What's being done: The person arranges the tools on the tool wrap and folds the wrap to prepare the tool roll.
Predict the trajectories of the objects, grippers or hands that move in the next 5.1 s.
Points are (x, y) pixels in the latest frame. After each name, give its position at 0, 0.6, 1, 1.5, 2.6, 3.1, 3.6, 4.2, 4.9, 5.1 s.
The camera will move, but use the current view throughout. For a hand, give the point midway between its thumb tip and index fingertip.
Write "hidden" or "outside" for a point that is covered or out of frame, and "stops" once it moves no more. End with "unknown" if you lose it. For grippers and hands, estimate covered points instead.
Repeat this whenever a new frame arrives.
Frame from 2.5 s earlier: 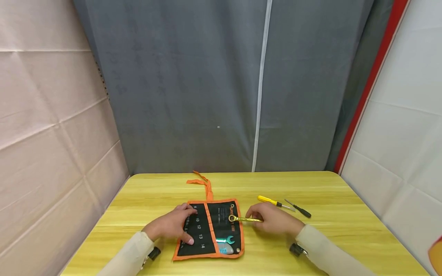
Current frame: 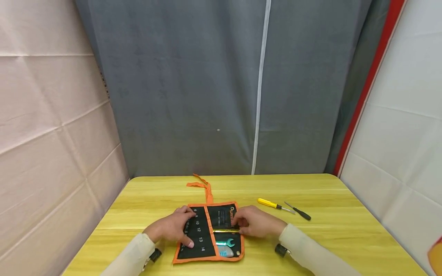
gold combination wrench: (227, 231) (229, 231) (227, 231) (226, 230) (219, 231) stops
right hand: (236, 232) (247, 236) (240, 233) (239, 232) (225, 235) (223, 234) (226, 232) (238, 222) (254, 206) (257, 204)

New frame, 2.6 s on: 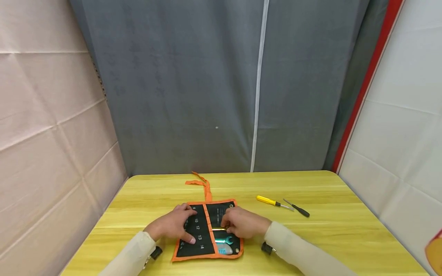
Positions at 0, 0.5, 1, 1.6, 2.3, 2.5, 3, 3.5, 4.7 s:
yellow-handled screwdriver: (274, 202) (274, 202) (274, 202) (274, 202) (274, 202) (274, 202) (264, 200) (262, 203) (258, 214)
right hand: (224, 233) (222, 232) (225, 230) (237, 219) (253, 203) (256, 201) (260, 204) (261, 206) (264, 213)

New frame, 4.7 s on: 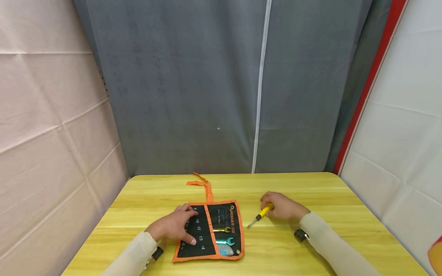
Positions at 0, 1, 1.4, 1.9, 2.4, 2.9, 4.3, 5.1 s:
yellow-handled screwdriver: (261, 215) (255, 214) (250, 214) (240, 216) (233, 220) (226, 220) (218, 220) (219, 218)
right hand: (265, 214) (262, 216) (257, 216) (248, 220) (242, 224) (234, 223) (229, 222) (230, 220)

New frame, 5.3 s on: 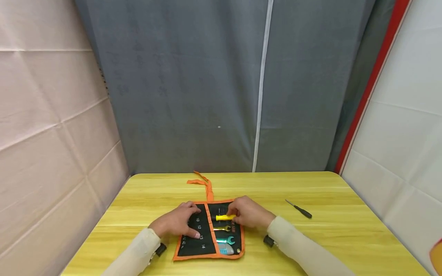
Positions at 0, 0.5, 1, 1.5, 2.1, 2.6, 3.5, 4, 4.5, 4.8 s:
right hand: (230, 221) (224, 221) (219, 221) (215, 222) (219, 224) (230, 220) (254, 210) (267, 206) (281, 205) (288, 205)

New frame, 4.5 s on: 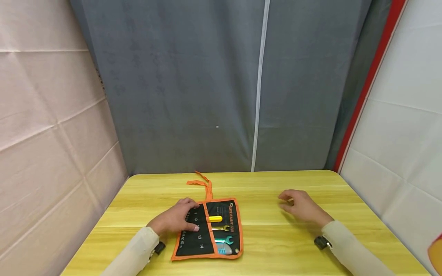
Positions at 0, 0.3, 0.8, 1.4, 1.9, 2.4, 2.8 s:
small black screwdriver: hidden hidden (293, 204) (290, 207) (279, 207) (264, 207) (251, 207)
right hand: (280, 204) (287, 204) (294, 209) (292, 213) (280, 212) (264, 211) (252, 210)

